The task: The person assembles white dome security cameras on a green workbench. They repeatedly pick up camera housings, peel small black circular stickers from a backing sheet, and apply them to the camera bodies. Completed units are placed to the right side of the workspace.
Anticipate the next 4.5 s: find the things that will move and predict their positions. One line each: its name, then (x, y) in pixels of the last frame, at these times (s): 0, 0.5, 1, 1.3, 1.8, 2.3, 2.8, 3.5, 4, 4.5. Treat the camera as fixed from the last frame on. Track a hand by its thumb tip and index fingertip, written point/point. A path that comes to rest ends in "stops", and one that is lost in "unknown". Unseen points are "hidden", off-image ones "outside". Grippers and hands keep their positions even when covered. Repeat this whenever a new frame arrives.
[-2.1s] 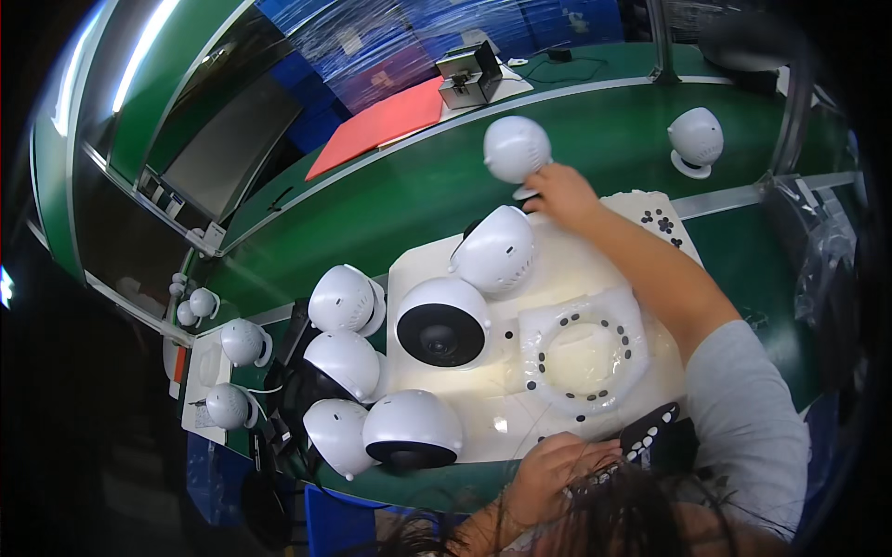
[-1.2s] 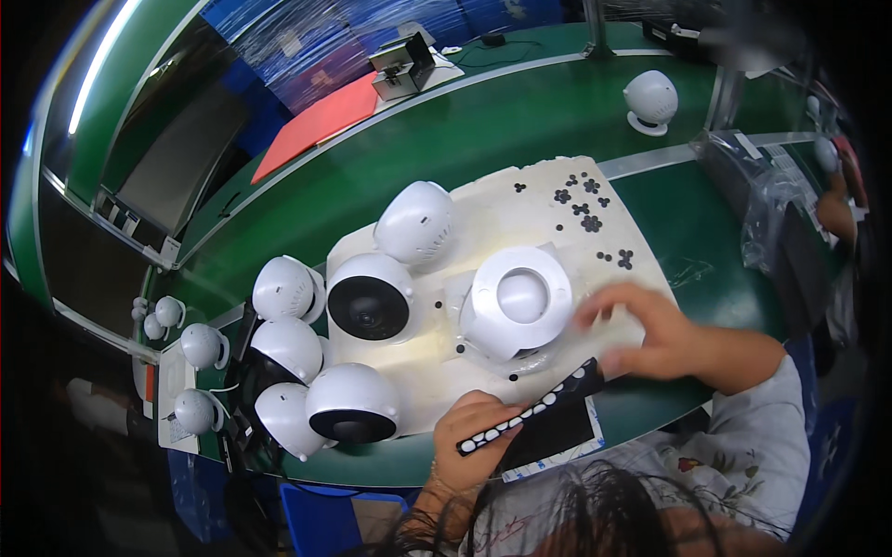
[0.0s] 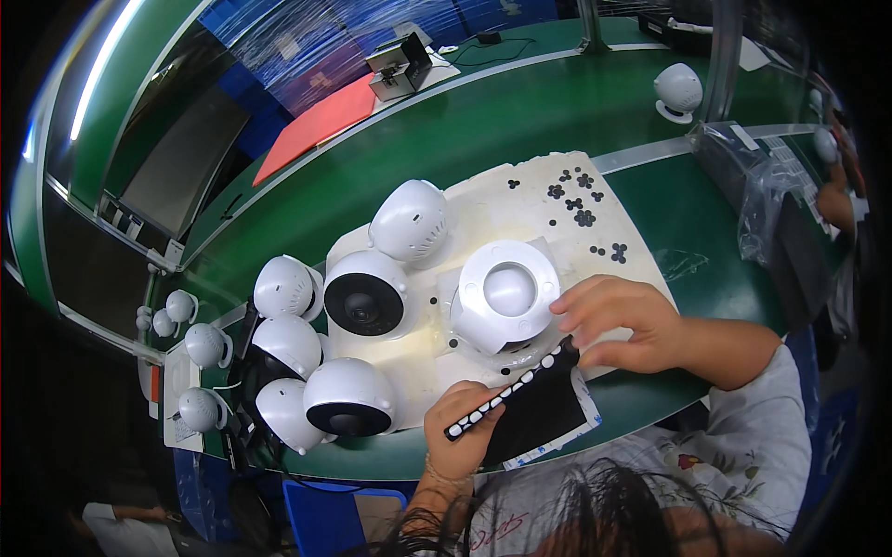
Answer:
black sticker backing sheet: (532, 408) (532, 402) (535, 409) (529, 400) (550, 390) (548, 395) (546, 401) stops
white dome camera: (505, 295) (505, 295) (505, 295) (505, 295) (507, 302) (502, 304) (493, 313) (505, 302) stops
left hand: (509, 404)/(495, 393) (501, 400)/(496, 386) (506, 402)/(505, 382) (507, 402)/(505, 385) (519, 405)/(524, 374) (513, 413)/(525, 374) (513, 412)/(531, 369) (516, 400)/(526, 370) (516, 394)/(521, 372) (510, 407)/(509, 387)
right hand: (584, 364)/(577, 343) (588, 345)/(584, 318) (558, 376)/(540, 360) (575, 405)/(556, 419) (520, 253)/(490, 179) (531, 270)/(489, 232) (499, 303)/(466, 238) (556, 332)/(553, 323) (547, 336)/(542, 327) (586, 368)/(571, 328)

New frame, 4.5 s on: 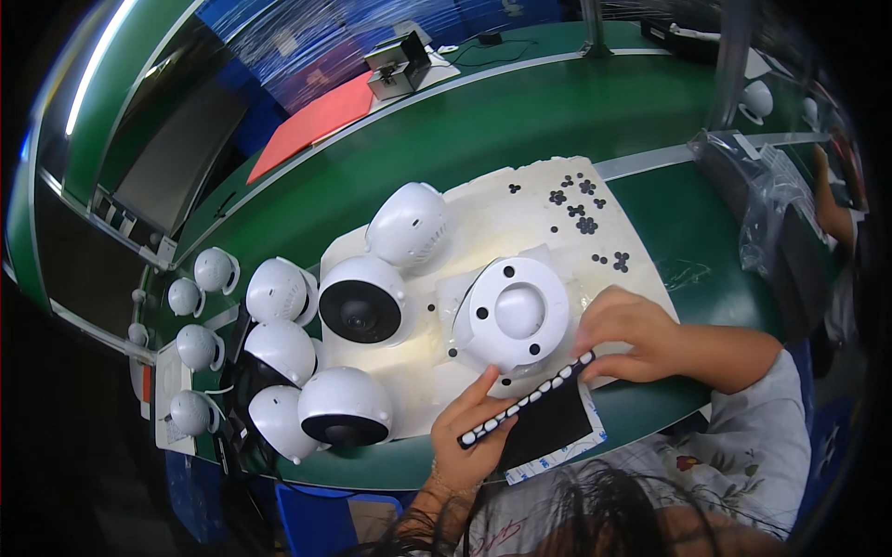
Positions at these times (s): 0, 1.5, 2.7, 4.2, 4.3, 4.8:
black sticker backing sheet: (546, 419) (548, 412) (554, 399) (533, 424) stops
white dome camera: (513, 315) (516, 307) (621, 102) (689, 94) stops
left hand: (510, 417)/(510, 397) (510, 415)/(515, 390) (527, 416)/(533, 393) (501, 417)/(491, 410) (501, 416)/(491, 410) (502, 416)/(488, 416)
right hand: (590, 380)/(576, 341) (568, 317)/(563, 307) (611, 146)/(611, 142) (571, 397)/(561, 357) (570, 392)/(557, 352) (589, 364)/(585, 356)

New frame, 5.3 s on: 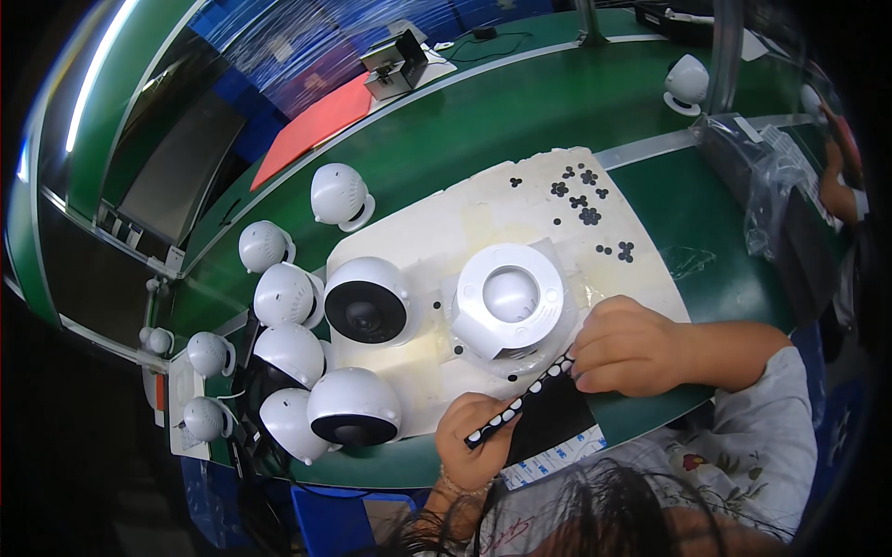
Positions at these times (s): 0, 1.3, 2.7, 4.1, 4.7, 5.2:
black sticker backing sheet: (544, 418) (553, 399) (548, 406) (551, 419) (559, 400) (556, 399)
left hand: (512, 415)/(509, 399) (518, 419)/(524, 386) (522, 412)/(526, 381) (531, 403)/(523, 380) stops
right hand: (594, 379)/(576, 387) (530, 262)/(493, 191) (541, 330)/(523, 314) (562, 381)/(563, 370) (577, 305)/(572, 298) (583, 305)/(580, 283)

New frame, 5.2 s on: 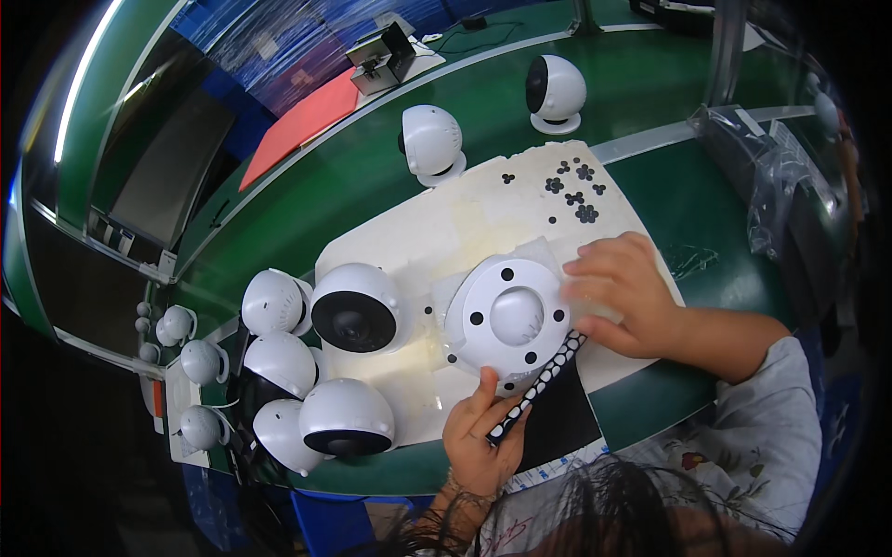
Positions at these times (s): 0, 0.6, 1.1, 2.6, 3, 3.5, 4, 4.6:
black sticker backing sheet: (552, 408) (565, 412) (561, 408) (554, 403) (546, 418) (533, 419) (531, 431) (534, 424)
white dome camera: (507, 317) (510, 88) (673, 67) stops
white dome camera: (556, 93) (556, 93) (599, 70) (510, 321) (502, 327) (491, 322) stops
left hand: (523, 409)/(514, 394) (529, 437)/(541, 408) (529, 436)/(538, 406) (530, 421)/(529, 392) (517, 420)/(510, 406) (497, 417)/(487, 406) (494, 420)/(481, 420) (502, 423)/(491, 422)
right hand: (579, 314)/(576, 291) (539, 148)/(528, 139) (595, 122)/(601, 109) (421, 203)/(413, 159) (547, 311)/(527, 263) (580, 369)/(575, 311) (587, 376)/(578, 375) (589, 412)/(570, 424)

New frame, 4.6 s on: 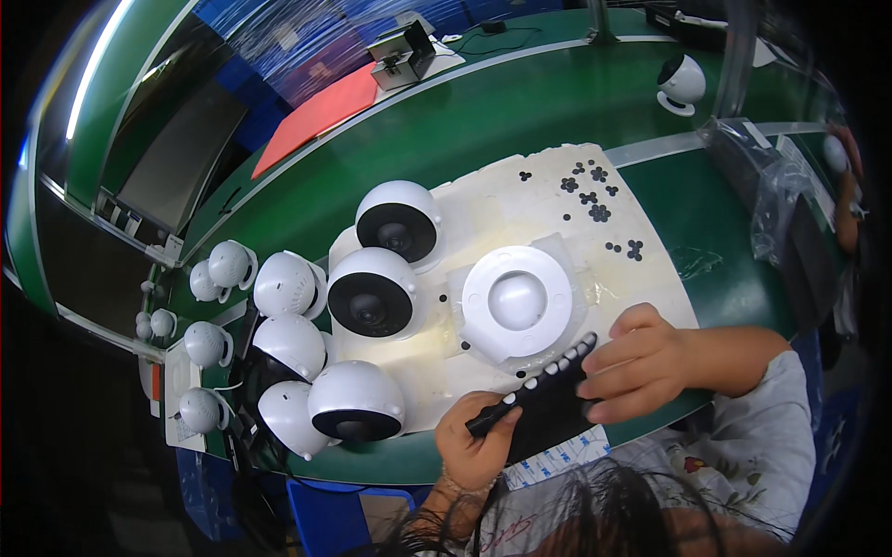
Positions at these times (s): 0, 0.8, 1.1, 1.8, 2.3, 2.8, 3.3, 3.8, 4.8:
black sticker backing sheet: (549, 409) (564, 403) (566, 402) (568, 405) (564, 411) (563, 410) (562, 411) (559, 415) (566, 401)
white dome camera: (516, 302) (519, 307) (518, 304) (501, 308) (485, 321) (504, 309) (512, 307) (517, 302) (520, 299)
left hand: (514, 410)/(504, 408) (527, 413)/(530, 397) (530, 415)/(537, 398) (533, 419)/(545, 393) (531, 422)/(543, 387) (531, 412)/(541, 383) (535, 403)/(535, 388) (542, 396)/(528, 390) (541, 398)/(531, 391)
right hand: (604, 396)/(589, 404) (545, 267)/(503, 192) (544, 265)/(499, 191) (544, 287)/(500, 249) (516, 313)/(480, 270) (560, 344)/(558, 333) (560, 351)/(557, 338) (569, 385)/(560, 370) (580, 304)/(581, 296)

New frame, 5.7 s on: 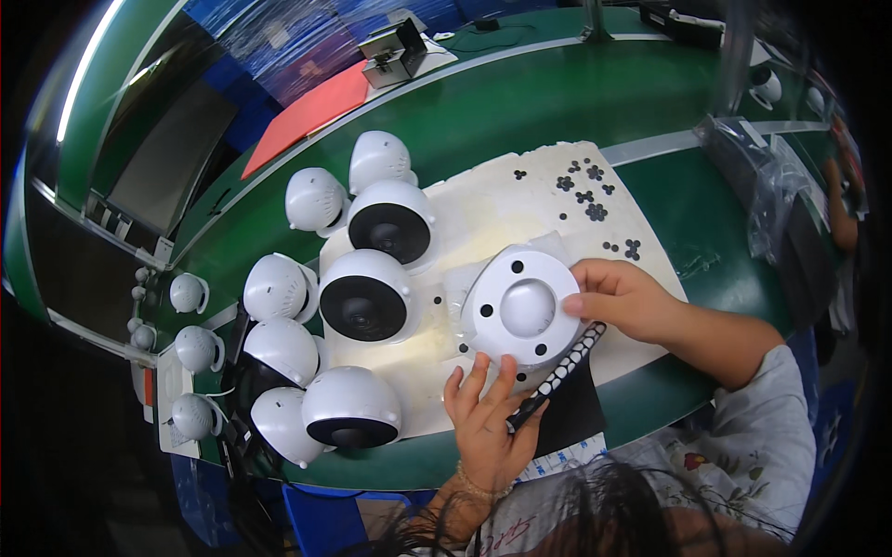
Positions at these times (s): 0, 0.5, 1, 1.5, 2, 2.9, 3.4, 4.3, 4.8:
black sticker backing sheet: (564, 397) (564, 391) (562, 391) (564, 395) (557, 430) (548, 442) (562, 402) (566, 398) (564, 407)
white dome camera: (521, 305) (582, 78) (600, 81) stops
white dome camera: (381, 163) (381, 163) (405, 131) (499, 244) (512, 301) (512, 301) (510, 298) (519, 303) (515, 309)
left hand: (535, 403)/(523, 394) (540, 408)/(534, 388) (542, 413)/(537, 381) (538, 412)/(529, 395) (526, 410)/(518, 392) (525, 410)/(519, 393) (532, 401)/(520, 389) (529, 407)/(523, 399) (534, 410)/(529, 396)
right hand: (575, 296)/(562, 286) (586, 123)/(588, 120) (445, 178)/(440, 162) (546, 189)/(534, 181) (556, 405)/(543, 380) (548, 423)/(526, 415) (561, 341)/(541, 304) (564, 270)/(545, 202) (524, 296)/(489, 240)

